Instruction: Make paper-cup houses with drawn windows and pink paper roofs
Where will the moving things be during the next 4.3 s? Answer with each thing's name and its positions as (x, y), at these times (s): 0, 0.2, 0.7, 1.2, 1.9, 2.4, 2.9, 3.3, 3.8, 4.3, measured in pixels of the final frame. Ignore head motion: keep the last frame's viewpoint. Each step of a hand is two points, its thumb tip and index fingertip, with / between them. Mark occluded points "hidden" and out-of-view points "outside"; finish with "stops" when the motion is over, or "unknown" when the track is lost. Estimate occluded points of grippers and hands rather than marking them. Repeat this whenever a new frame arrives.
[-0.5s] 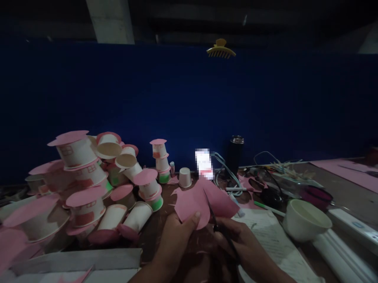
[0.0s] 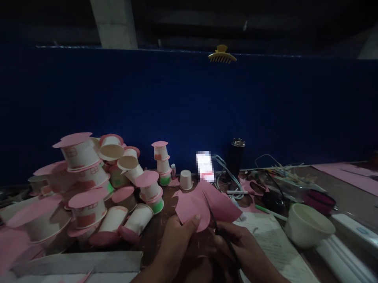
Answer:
left hand: (202, 213)/(200, 217) (201, 213)/(200, 217) (201, 214)/(201, 218) (200, 213)/(199, 226) (199, 212)/(199, 220) (198, 212)/(198, 220) (197, 210)/(197, 219) (195, 209)/(196, 214) (195, 208)/(195, 214) (192, 206)/(195, 207)

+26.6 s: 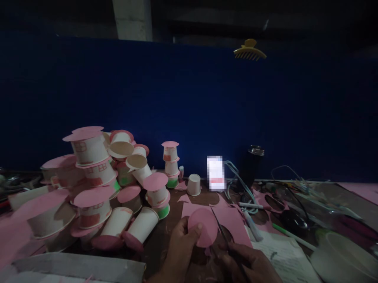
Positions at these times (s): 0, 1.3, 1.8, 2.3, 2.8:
pink paper roof piece: (203, 227) (203, 229) (200, 225) (202, 226) (202, 214)
right hand: (220, 258)/(215, 254) (219, 259)/(216, 256) (221, 251)/(217, 250) (219, 254)/(216, 253) (224, 245)/(220, 242)

